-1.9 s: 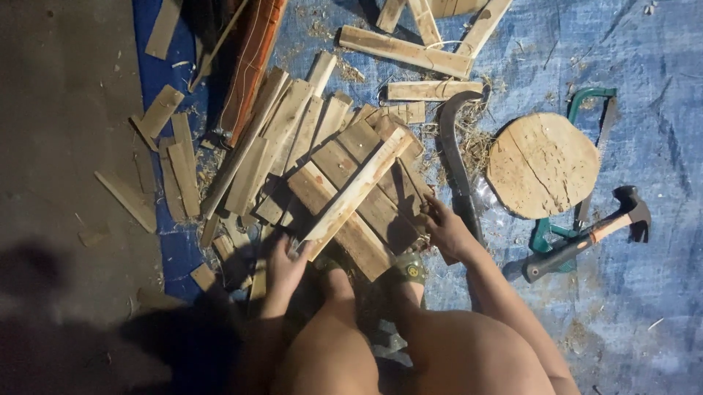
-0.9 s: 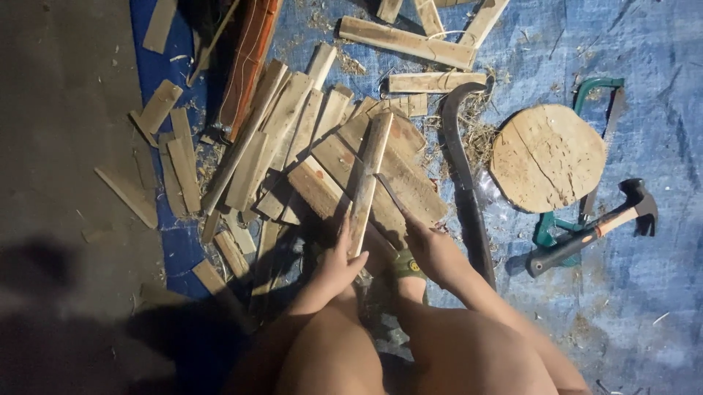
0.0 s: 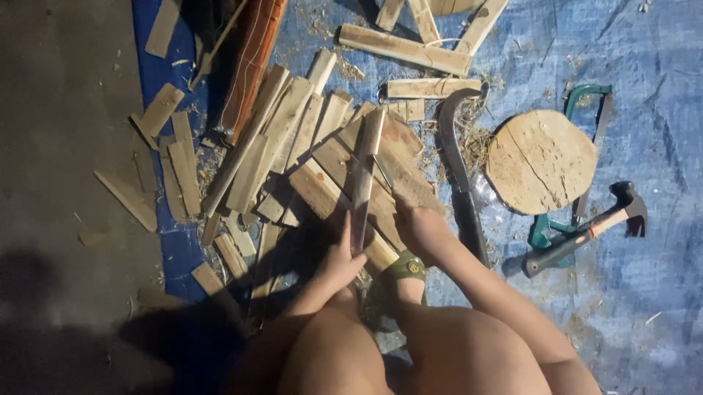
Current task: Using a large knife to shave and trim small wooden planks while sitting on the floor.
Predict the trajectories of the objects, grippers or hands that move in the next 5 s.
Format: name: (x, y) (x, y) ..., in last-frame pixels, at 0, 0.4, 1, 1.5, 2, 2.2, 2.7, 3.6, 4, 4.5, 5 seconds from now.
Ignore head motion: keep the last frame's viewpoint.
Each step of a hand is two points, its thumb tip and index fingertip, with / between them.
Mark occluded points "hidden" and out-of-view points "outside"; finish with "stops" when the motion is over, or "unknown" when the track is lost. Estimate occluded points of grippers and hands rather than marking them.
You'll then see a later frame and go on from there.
small wooden-handled knife: (398, 199) (392, 163) (399, 134) (486, 159) (492, 179) (485, 184) stops
long pale wooden plank: (366, 181) (360, 176) (370, 191) (368, 188) (352, 193) (346, 196) (272, 171) (279, 150) stops
short wide brown wood piece: (400, 135) (400, 135) (400, 135) (400, 135) (400, 135) (400, 135) (400, 135) (399, 135) (403, 144) (402, 144) (403, 115)
left hand: (363, 259)/(349, 216) (366, 248)/(348, 221) (360, 267)/(348, 227) (351, 252)/(330, 217) (327, 244)/(313, 238) (304, 228)/(307, 238) (243, 210)/(248, 218) (376, 118)/(364, 115) (385, 131)/(371, 124) (381, 130)/(379, 119) (391, 111)/(393, 98)
right hand: (398, 217)/(396, 194) (389, 183)/(390, 160) (394, 135)/(391, 140) (477, 175)/(495, 158) (489, 190)/(504, 177) (459, 204)/(475, 189) (449, 211)/(467, 208) (455, 222)/(471, 217) (454, 222)/(470, 217) (457, 221)/(472, 216) (458, 217)/(475, 212)

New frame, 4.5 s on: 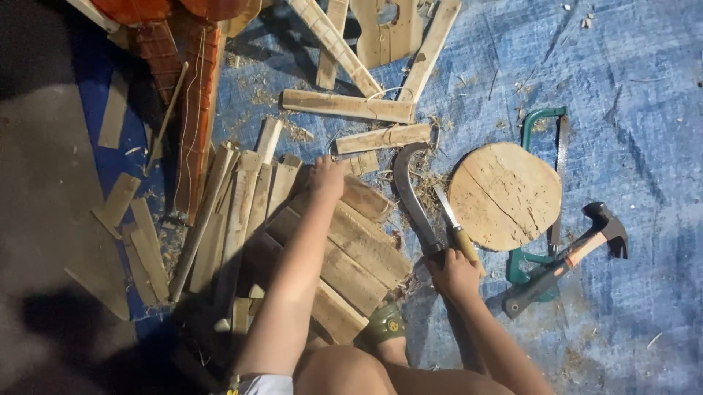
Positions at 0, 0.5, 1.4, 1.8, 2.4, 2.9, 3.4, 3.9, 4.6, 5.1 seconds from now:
large curved billhook knife: (433, 247) (436, 244) (433, 239) (426, 235) (378, 251) (379, 251) (376, 254) (375, 255) (392, 230) (374, 251)
short wide brown wood piece: (360, 195) (324, 194) (310, 238) (323, 231) (323, 228) (330, 226) (331, 229) (332, 234) (322, 220) (330, 220)
left hand: (339, 182)/(337, 170) (320, 183)/(320, 171) (315, 262)/(292, 244) (316, 250)/(307, 237) (319, 245)/(311, 241) (324, 241)/(317, 229) (324, 241)/(315, 236) (322, 238)/(314, 237) (324, 238)/(316, 232) (322, 236)/(316, 227)
right hand: (431, 265)/(446, 258) (432, 260)/(449, 254) (432, 265)/(449, 267) (424, 272)/(430, 266) (381, 274)/(395, 273) (381, 268)/(389, 278) (379, 269)/(385, 276) (375, 262)/(384, 266) (397, 267)/(398, 265) (388, 260)/(383, 279)

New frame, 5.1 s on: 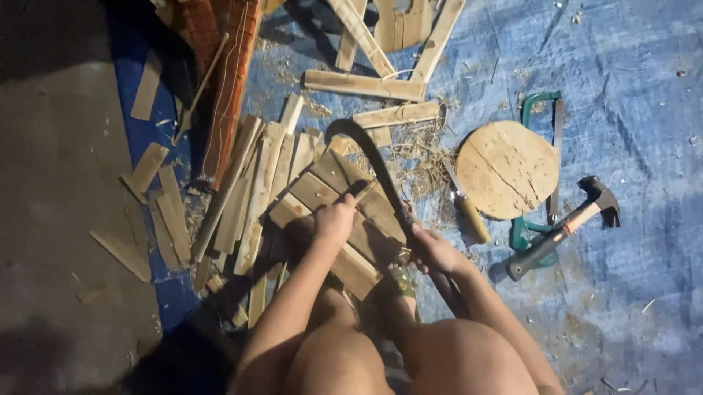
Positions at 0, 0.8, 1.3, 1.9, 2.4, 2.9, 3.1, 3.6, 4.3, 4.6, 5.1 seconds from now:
large curved billhook knife: (403, 217) (408, 216) (410, 216) (417, 210) (406, 215) (441, 188) (408, 218) (407, 216) (405, 215) (420, 189) (406, 215)
left hand: (350, 210)/(345, 202) (347, 202)/(350, 203) (353, 202)/(355, 203) (354, 204)/(354, 206) (350, 205)/(354, 195) (354, 201)/(355, 201) (358, 200)/(358, 196) (354, 203)/(352, 204) stops
right hand: (416, 225)/(410, 246) (415, 232)/(417, 246) (416, 231)/(424, 244) (418, 224)/(418, 239) (406, 228)/(414, 242) (441, 215)/(439, 228) (407, 235)/(416, 245) (416, 227)/(409, 245) (409, 230)/(417, 238) (423, 219)/(429, 224) (409, 232)/(414, 245)

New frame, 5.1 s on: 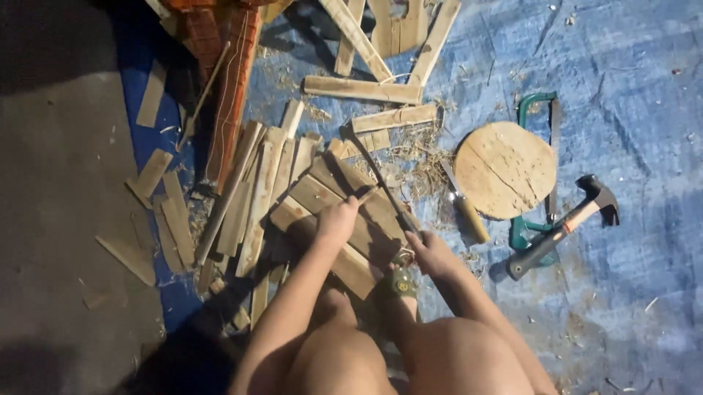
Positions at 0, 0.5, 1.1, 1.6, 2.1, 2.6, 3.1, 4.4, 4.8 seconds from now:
large curved billhook knife: (406, 217) (419, 197) (402, 214) (408, 202) (399, 212) (400, 210) (406, 192) (404, 210) (401, 216)
right hand: (408, 234)/(414, 247) (419, 215)/(420, 230) (410, 225)/(408, 248) (412, 221)/(417, 226) (400, 222)/(400, 244) (403, 225)/(410, 241) (407, 214)/(417, 220) (407, 228)/(413, 233) (411, 225)/(405, 249)

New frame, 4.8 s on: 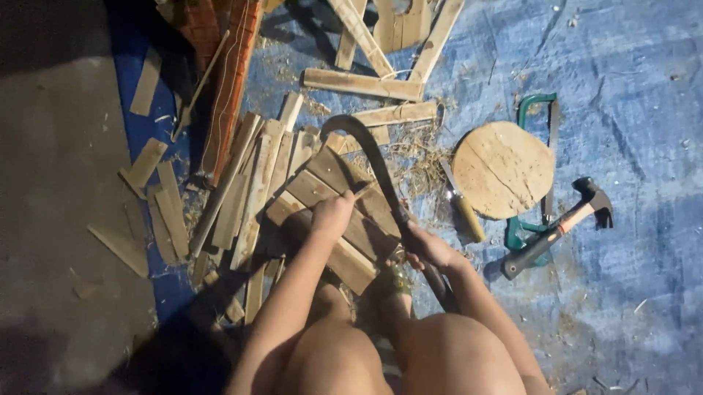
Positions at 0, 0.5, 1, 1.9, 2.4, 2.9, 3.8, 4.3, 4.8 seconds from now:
large curved billhook knife: (400, 213) (409, 204) (405, 217) (405, 211) (438, 186) (408, 211) (405, 211) (425, 185) (407, 207)
right hand: (410, 222)/(403, 245) (411, 220)/(419, 227) (418, 221)/(412, 250) (413, 222)/(408, 245) (436, 217)/(435, 214) (416, 223)/(413, 245) (409, 224)/(409, 244) (424, 216)/(430, 220) (411, 229)/(422, 237)

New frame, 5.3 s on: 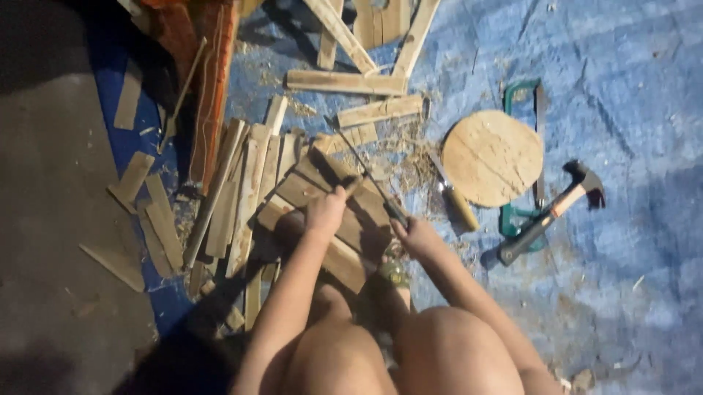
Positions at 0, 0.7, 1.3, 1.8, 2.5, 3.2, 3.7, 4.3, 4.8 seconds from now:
large curved billhook knife: (390, 203) (396, 180) (397, 203) (402, 182) (394, 201) (396, 204) (416, 178) (394, 208) (412, 174)
right hand: (394, 222)/(402, 234) (405, 207)/(414, 212) (401, 213)/(401, 236) (406, 204)/(412, 211) (403, 218)/(416, 232) (400, 216)/(404, 236) (419, 206)/(423, 211) (400, 223)/(404, 241) (415, 205)/(417, 203)

